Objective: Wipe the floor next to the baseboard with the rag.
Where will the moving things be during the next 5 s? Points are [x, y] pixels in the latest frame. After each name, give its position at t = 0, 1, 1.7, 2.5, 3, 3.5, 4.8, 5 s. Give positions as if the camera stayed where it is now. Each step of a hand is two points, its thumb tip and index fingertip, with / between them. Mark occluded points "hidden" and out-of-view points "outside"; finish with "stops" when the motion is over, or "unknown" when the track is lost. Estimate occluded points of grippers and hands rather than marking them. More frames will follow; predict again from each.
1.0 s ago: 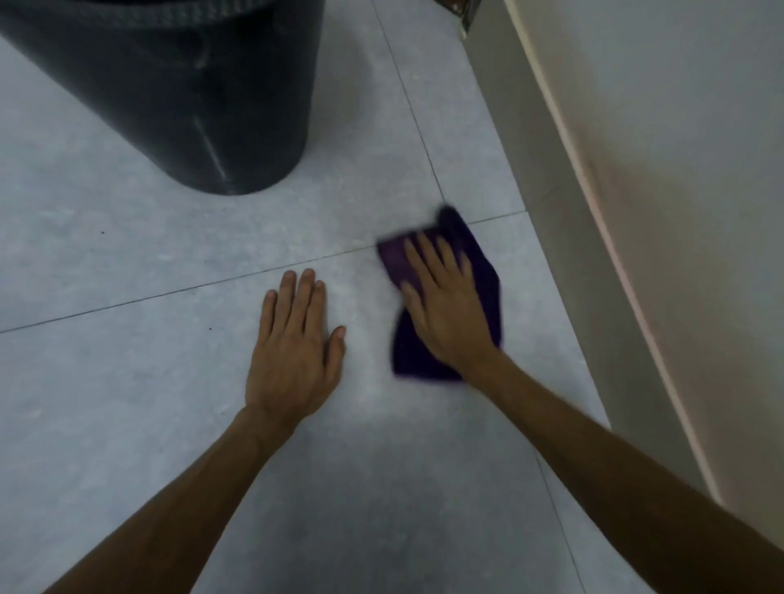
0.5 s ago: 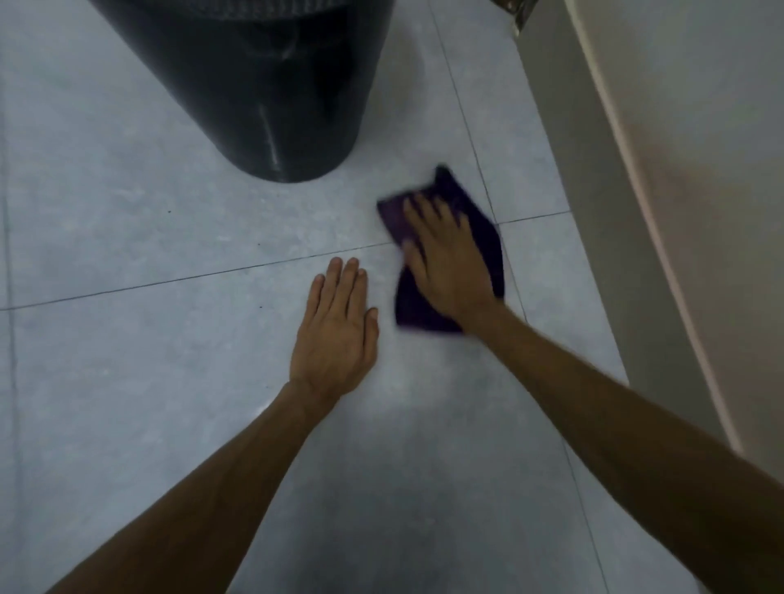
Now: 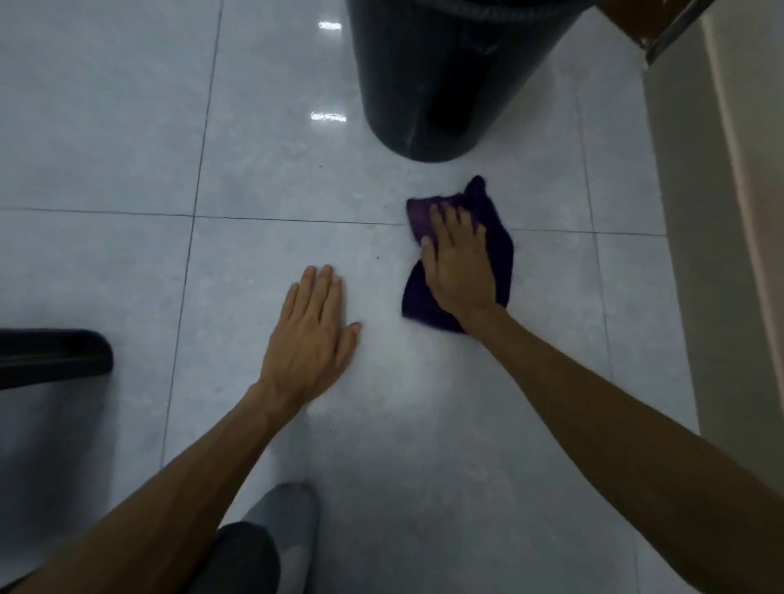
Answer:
purple rag: [459, 257] [590, 338] [537, 412] outside outside [584, 450] [523, 237] [512, 424]
left hand: [356, 321]/[331, 276] [357, 406]/[342, 350] [403, 441]/[397, 388] [442, 507]/[443, 439] [463, 504]/[468, 440] [444, 445]/[441, 388] [365, 392]/[358, 339] [362, 400]/[352, 347]
right hand: [432, 238]/[443, 211] [568, 303]/[598, 281] [509, 386]/[540, 357] outside outside [573, 424]/[615, 416] [491, 214]/[521, 187] [468, 438]/[477, 377]

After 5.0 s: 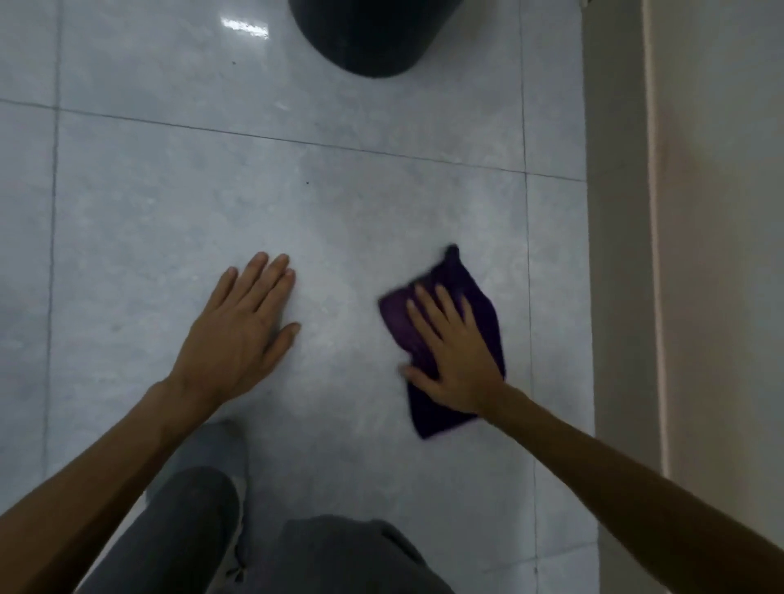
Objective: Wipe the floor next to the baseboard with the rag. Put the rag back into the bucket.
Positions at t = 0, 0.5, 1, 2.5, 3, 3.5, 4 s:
purple rag: [443, 342] [395, 194] [478, 255] [449, 406] [439, 405] [438, 367] outside
left hand: [294, 322]/[282, 268] [285, 321]/[269, 272] [279, 329]/[258, 279] [370, 407]/[376, 373] [432, 383]/[407, 359] [419, 339]/[418, 330] outside
right hand: [402, 357]/[413, 300] [356, 173]/[388, 136] [448, 221]/[493, 210] [403, 386]/[451, 352] [468, 400]/[495, 407] [477, 344]/[476, 340] outside

